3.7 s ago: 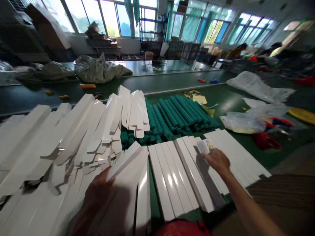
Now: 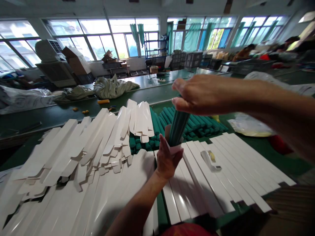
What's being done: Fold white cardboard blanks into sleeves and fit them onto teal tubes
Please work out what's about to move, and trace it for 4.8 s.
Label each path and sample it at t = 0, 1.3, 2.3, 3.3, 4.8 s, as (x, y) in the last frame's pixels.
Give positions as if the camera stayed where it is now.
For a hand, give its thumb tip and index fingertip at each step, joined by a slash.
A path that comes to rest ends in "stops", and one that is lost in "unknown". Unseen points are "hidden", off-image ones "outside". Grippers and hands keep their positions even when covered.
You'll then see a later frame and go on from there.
left hand: (185, 151)/(166, 136) (169, 138)/(167, 134) (172, 137)/(176, 131) (172, 141)/(177, 134) (171, 142)/(180, 135)

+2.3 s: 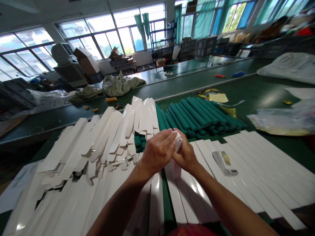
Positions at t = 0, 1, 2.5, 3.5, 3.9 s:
white cardboard sleeve: (177, 157) (175, 157) (186, 157) (191, 165) (175, 165)
left hand: (175, 141)/(180, 134) (175, 145)/(181, 137) (175, 145)/(185, 138) (171, 149)/(179, 141) (170, 150)/(177, 141)
right hand: (169, 148)/(174, 129) (166, 149)/(171, 128) (174, 154)/(176, 134) (234, 169)/(239, 176) (231, 175)/(233, 180)

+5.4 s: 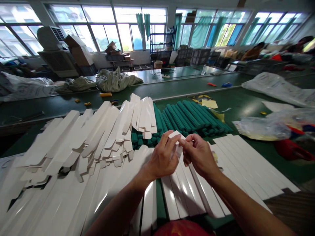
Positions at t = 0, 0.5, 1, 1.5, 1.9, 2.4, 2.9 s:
white cardboard sleeve: (177, 149) (172, 148) (161, 150) (184, 174) (182, 179) (186, 171) (186, 171)
white cardboard sleeve: hidden hidden hidden (135, 183) (132, 182) (138, 151) (154, 147)
left hand: (175, 152)/(182, 136) (169, 151)/(174, 132) (162, 149)/(154, 132) (142, 175)/(139, 164) (128, 188)/(130, 174) (142, 172)/(143, 167) (159, 138)/(142, 133)
right hand: (181, 138)/(187, 143) (168, 152)/(175, 143) (161, 151)/(170, 138) (178, 158)/(185, 153) (170, 163)/(169, 153) (151, 166)/(149, 155) (161, 160)/(166, 154)

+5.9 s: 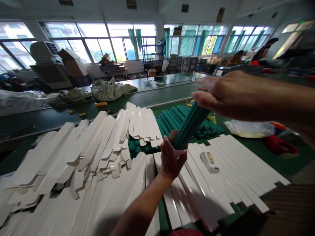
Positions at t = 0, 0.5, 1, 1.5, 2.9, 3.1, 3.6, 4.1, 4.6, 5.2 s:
white cardboard sleeve: (177, 156) (171, 150) (175, 148) (175, 147) (172, 149) (172, 149) (176, 149) (179, 149) (179, 151) (175, 153)
bundle of teal tubes: (192, 123) (170, 143) (176, 140) hidden hidden hidden hidden hidden hidden hidden
left hand: (185, 151)/(167, 140) (183, 150)/(160, 139) (181, 150)/(169, 136) (175, 140)/(173, 137) (174, 142)/(178, 135) (173, 144)/(177, 134) (170, 145)/(178, 134) (170, 147)/(179, 136) (170, 149)/(180, 137) (169, 149)/(176, 137)
right hand: (184, 100)/(190, 96) (183, 136)/(174, 133) (178, 134)/(172, 132) (182, 134)/(176, 135) (166, 148)/(170, 131) (166, 147)/(170, 130) (167, 152)/(169, 133) unknown

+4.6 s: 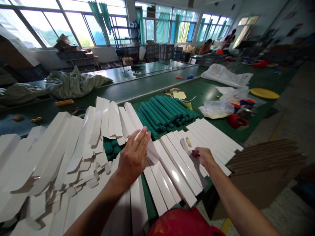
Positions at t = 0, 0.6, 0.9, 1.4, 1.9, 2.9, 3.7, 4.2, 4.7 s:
white cardboard sleeve: (151, 151) (146, 155) (141, 156) (146, 151) (143, 150) (162, 177) (158, 178) stops
white cardboard sleeve: hidden hidden hidden hidden hidden (130, 201) (125, 176) (127, 155) (117, 166)
left hand: (145, 147)/(153, 133) (143, 149)/(150, 134) (143, 145)/(145, 129) (149, 145)/(142, 126) (147, 146)/(142, 128) (131, 175)/(130, 170) (115, 181)/(128, 185) (124, 158)/(109, 151) (122, 156)/(111, 157)
right hand: (194, 145)/(194, 148) (190, 155)/(193, 158) (190, 157)/(194, 160) (154, 139)/(158, 142) (144, 138)/(157, 134) (155, 167)/(158, 153) (127, 188)/(126, 163) (128, 170)/(131, 161) (151, 139)/(150, 131)

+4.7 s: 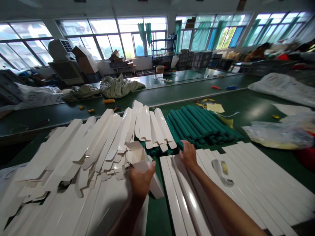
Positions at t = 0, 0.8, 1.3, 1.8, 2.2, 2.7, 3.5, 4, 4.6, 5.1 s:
white cardboard sleeve: (146, 170) (162, 163) (163, 168) (174, 174) (163, 172) (160, 176) (157, 179) (158, 181) (163, 183) (167, 184)
bundle of teal tubes: hidden hidden hidden (186, 146) (162, 168) hidden hidden hidden hidden hidden
left hand: (153, 162)/(142, 160) (168, 167)/(156, 157) (169, 172)/(156, 160) (179, 176)/(161, 160) (176, 178)/(150, 163) (156, 170)/(160, 164) (155, 169)/(159, 158) (158, 173)/(166, 163) (158, 174)/(167, 161) (164, 176)/(174, 165)

